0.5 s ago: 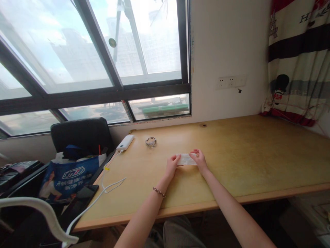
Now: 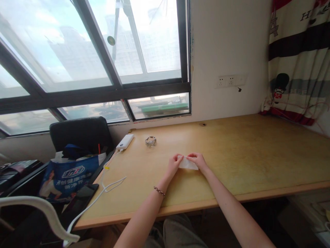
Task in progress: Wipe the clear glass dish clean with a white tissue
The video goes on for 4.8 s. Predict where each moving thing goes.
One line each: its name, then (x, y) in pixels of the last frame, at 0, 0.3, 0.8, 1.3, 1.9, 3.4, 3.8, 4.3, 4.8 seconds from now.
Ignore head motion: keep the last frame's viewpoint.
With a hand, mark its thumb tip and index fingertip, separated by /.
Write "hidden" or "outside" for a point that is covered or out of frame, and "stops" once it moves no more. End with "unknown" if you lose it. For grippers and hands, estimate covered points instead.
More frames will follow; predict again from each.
white tissue: (188, 163) (187, 160) (182, 160) (152, 161) (144, 163) stops
left hand: (183, 157)/(184, 158) (181, 155)/(181, 156) (175, 155)/(175, 157) (148, 163)/(147, 159) (158, 160)/(159, 157) (187, 152)/(189, 158) (186, 152)/(190, 158) (187, 152)/(189, 158) (164, 154)/(159, 153)
right hand: (188, 158)/(188, 157) (191, 155)/(191, 155) (193, 153)/(194, 153) (193, 153)/(193, 153) (193, 151)/(192, 154) (188, 153)/(186, 159) (189, 153)/(186, 159) (188, 153)/(186, 160) (188, 154)/(187, 162)

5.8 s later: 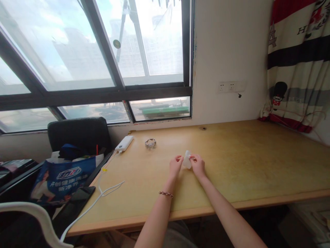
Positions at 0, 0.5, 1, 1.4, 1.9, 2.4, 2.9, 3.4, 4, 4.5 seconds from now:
right hand: (192, 159)/(190, 158) (192, 157)/(191, 155) (191, 158)/(192, 157) (192, 157)/(192, 156) (196, 156)/(197, 154) (196, 155)/(197, 154) (195, 156)/(197, 152) (193, 157)/(192, 156) stops

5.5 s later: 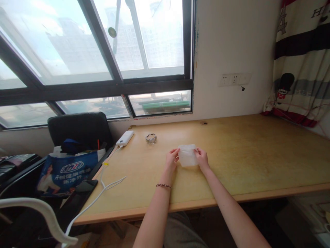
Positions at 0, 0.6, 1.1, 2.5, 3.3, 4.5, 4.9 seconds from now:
white tissue: (188, 155) (187, 156) (186, 158) (192, 153) hidden (193, 160) (192, 159)
clear glass dish: (151, 138) (151, 138) (151, 138) (178, 144) (188, 150) (188, 153) (186, 153)
left hand: (180, 149)/(179, 150) (177, 148)/(177, 149) (178, 150)/(177, 149) (179, 152)/(179, 150) (187, 161)/(187, 158) (191, 161)/(187, 156) (190, 159)/(186, 157)

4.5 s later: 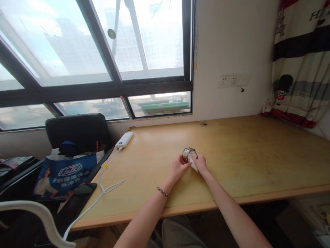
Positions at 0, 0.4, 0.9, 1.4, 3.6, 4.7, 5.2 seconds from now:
white tissue: (193, 162) (193, 161) (192, 163) (191, 167) (194, 166) (193, 169) (194, 161)
clear glass dish: (189, 155) (187, 155) (188, 159) (186, 160) (188, 160) (185, 167) (187, 158)
left hand: (191, 163)/(187, 158) (190, 161)/(187, 159) (189, 162)/(186, 162) (186, 158)/(184, 161) (184, 156)/(190, 161) unknown
right hand: (191, 155)/(191, 158) (193, 154)/(192, 154) (192, 154)/(192, 159) (189, 157)/(190, 161) (189, 158)/(189, 153) (187, 160)/(184, 152) (192, 155)/(191, 154)

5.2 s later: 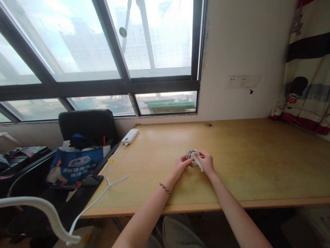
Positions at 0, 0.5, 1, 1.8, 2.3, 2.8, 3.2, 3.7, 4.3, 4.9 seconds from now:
white tissue: (197, 161) (196, 161) (196, 161) (196, 158) (198, 162) (196, 158) (195, 159) (205, 151) (190, 157) (188, 158)
left hand: (192, 159)/(194, 158) (193, 160)/(193, 160) (192, 160)/(193, 159) (194, 161)/(192, 155) (193, 160)/(190, 156) (193, 160)/(190, 156) (191, 157)/(187, 155) (188, 155)/(186, 156) (188, 154)/(184, 154) (185, 154)/(184, 154)
right hand: (196, 155)/(195, 154) (195, 157)/(194, 157) (195, 155)/(193, 155) (197, 156)/(195, 153) (197, 154)/(196, 157) (198, 154)/(196, 156) (193, 157)/(189, 155) (206, 153)/(205, 149) (194, 160)/(190, 156) (187, 162)/(186, 160)

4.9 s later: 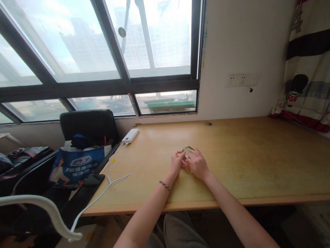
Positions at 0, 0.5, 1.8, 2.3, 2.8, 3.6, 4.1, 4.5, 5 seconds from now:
white tissue: (188, 157) (185, 156) (188, 152) (189, 162) (196, 159) (192, 164) (180, 152) (199, 153) (194, 159)
clear glass dish: (188, 155) (187, 157) (186, 157) (188, 153) (192, 149) (195, 152) (201, 153) (199, 161) (199, 157)
left hand: (185, 153)/(184, 153) (183, 152)/(182, 156) (182, 151)/(182, 156) (187, 156)/(185, 151) (192, 157)/(189, 148) (193, 159)/(195, 157) (180, 152)/(181, 151) (196, 162)/(199, 156) (190, 152)/(197, 152)
right hand: (187, 160)/(186, 158) (186, 163)/(182, 159) (183, 164)/(184, 152) (188, 158)/(185, 156) (200, 150)/(195, 148) (201, 150)/(197, 151) (202, 151)/(203, 153) (204, 150)/(201, 159) (207, 149)/(206, 159)

